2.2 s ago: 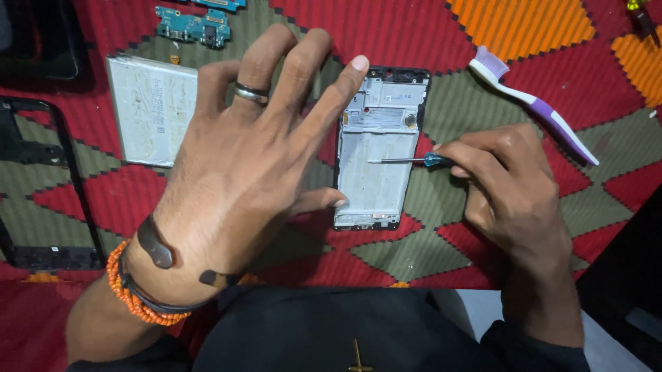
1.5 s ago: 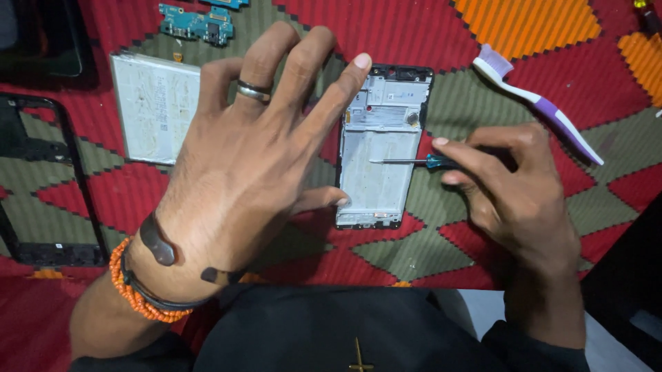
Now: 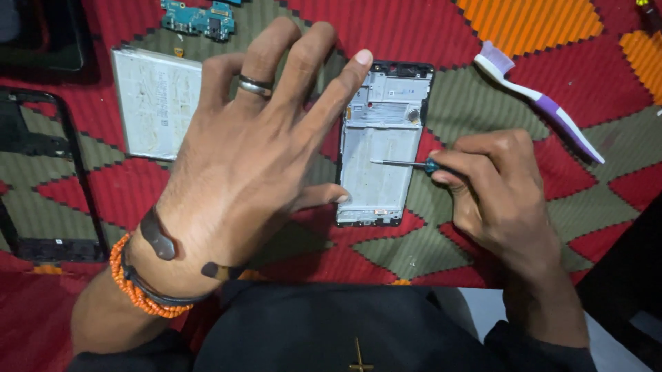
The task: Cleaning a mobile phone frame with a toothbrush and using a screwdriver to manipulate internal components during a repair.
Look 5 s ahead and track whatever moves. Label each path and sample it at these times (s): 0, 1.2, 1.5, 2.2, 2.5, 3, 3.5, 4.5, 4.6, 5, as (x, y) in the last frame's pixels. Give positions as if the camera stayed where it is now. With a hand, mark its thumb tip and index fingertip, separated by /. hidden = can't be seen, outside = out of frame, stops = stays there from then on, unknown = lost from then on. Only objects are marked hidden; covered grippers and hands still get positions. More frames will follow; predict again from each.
silver phone display frame: (384, 144) (390, 156) (413, 168) (395, 120) (384, 122) (385, 125) (385, 125) (393, 115) stops
blue-handled screwdriver: (431, 165) (443, 168) (463, 175) (445, 158) (439, 151) (436, 156) (436, 158) (439, 166) stops
left hand: (338, 193)/(364, 52) (401, 181)/(418, 59) (409, 108)/outside (360, 58)/outside (339, 67)/(440, 63) (350, 71)/(421, 78) (350, 64)/(440, 78) (355, 64)/(433, 62) (355, 64)/(438, 44) (352, 62)/outside
right hand: (438, 164)/(438, 158) (456, 179)/(452, 160) (474, 185)/(477, 165) (446, 160)/(457, 149) (448, 149)/(443, 139) (441, 173)/(441, 159) (441, 174)/(435, 161) (454, 180)/(438, 171) (456, 179)/(437, 173) (422, 181)/(440, 163)

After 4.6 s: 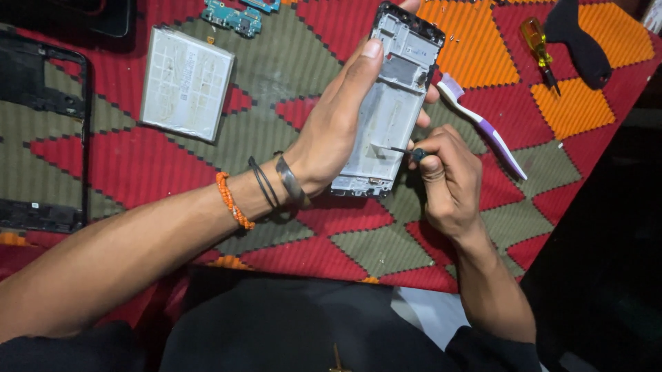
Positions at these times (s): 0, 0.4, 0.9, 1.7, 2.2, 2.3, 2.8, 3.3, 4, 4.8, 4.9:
blue-handled screwdriver: (417, 154) (415, 162) (415, 159) (416, 174) (414, 163) (407, 171) (406, 168) (408, 161) stops
left hand: (373, 48)/(421, 55) (372, 46)/(411, 21) (370, 46)/(409, 17) (374, 51)/(410, 12) (369, 46)/(413, 64) (368, 45)/(415, 66) (359, 41)/(416, 62) (361, 39)/(420, 58) (364, 39)/(419, 56) (369, 44)/(419, 60) (367, 45)/(418, 57)
right hand: (431, 159)/(412, 164) (401, 169)/(415, 157) (414, 164)/(416, 161) (410, 180)/(417, 190) (418, 176)/(402, 155) (404, 182)/(409, 153) (415, 177)/(403, 168) (413, 169)/(408, 158) (414, 163)/(410, 153) (423, 154)/(410, 148) (422, 157)/(407, 151)

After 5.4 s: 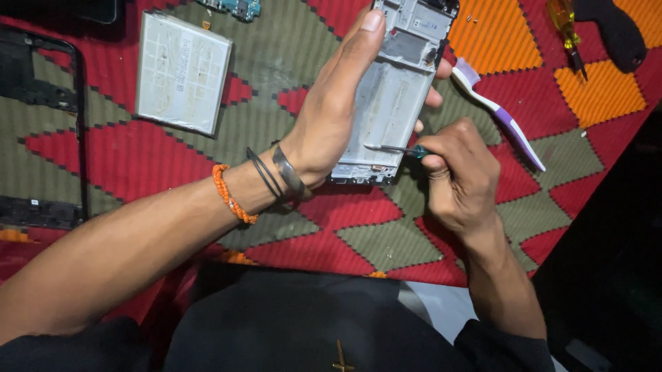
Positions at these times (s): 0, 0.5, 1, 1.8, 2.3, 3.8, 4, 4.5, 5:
silver phone display frame: (394, 86) (393, 84) (389, 80) (393, 84) (395, 87) (380, 99) stops
blue-handled screwdriver: (418, 152) (420, 152) (422, 155) (421, 161) (440, 165) (451, 156) (447, 153) (453, 152) (452, 177)
left hand: (371, 19)/(435, 39) (369, 17)/(436, 39) (363, 11)/(439, 38) (370, 16)/(442, 44) (375, 14)/(442, 37) (431, 134)/(419, 128) (426, 125)/(410, 126) (424, 126)/(411, 127) (450, 160)/(421, 170)
right hand: (429, 158)/(419, 152) (430, 158)/(427, 151) (434, 165)/(440, 151) (445, 170)/(432, 164) (457, 168)/(444, 178) (480, 155)/(457, 152) (431, 165)/(462, 146) (448, 159)/(462, 148) (446, 167)/(440, 165)

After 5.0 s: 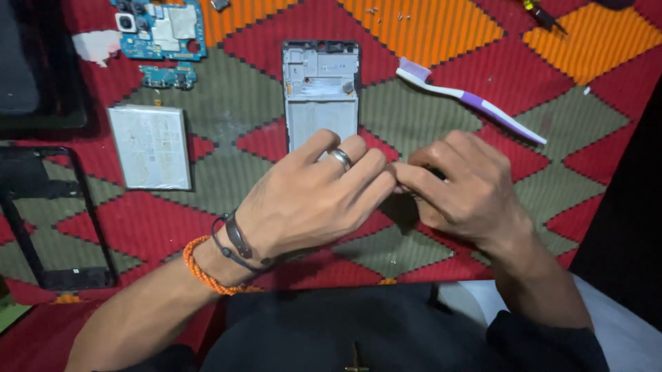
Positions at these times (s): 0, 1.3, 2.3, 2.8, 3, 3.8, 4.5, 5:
blue-handled screwdriver: (412, 178) (424, 202) (431, 187) (438, 201) (445, 201) (455, 168) (425, 168) (439, 125)
left hand: (383, 169)/(365, 182) (424, 202)/(383, 218) (435, 220)/(388, 184) (423, 218)/(380, 217) (418, 219)/(377, 223) (403, 192)/(419, 161) (367, 159)/(374, 176) (368, 162)/(357, 142)
right hand: (401, 169)/(398, 168) (462, 179)/(426, 187) (433, 174)/(445, 178) (444, 180)/(448, 189) (458, 179)/(450, 188) (447, 167)/(466, 163) (424, 171)/(437, 164) (427, 125)/(449, 119)

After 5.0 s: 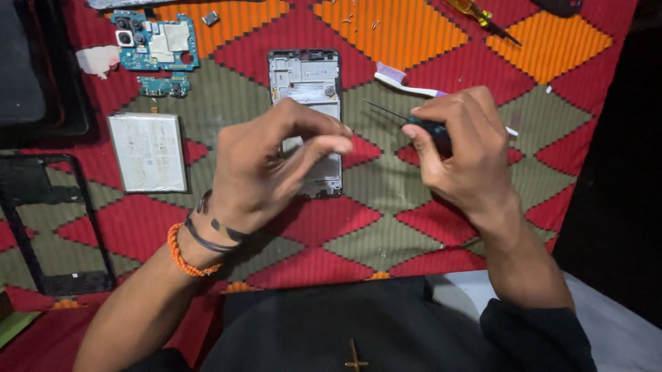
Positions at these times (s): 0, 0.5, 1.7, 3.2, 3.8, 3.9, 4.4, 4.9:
blue-handled screwdriver: (414, 121) (385, 126) hidden (365, 169) (376, 136) (361, 134) (351, 92) (389, 68)
left hand: (346, 151)/(335, 134) (331, 153)/(335, 153) (340, 153)/(345, 100) (228, 90)/(234, 74) (283, 116)/(290, 78) (276, 116)/(287, 77) (288, 124)/(291, 80) (288, 110)/(292, 92)
right hand: (404, 122)/(423, 115) (398, 123)/(403, 117) (343, 154)/(351, 142) (638, 171)/(630, 153) (401, 120)/(412, 106) (394, 105)/(424, 75) (378, 103)/(374, 80) (433, 89)/(433, 81)

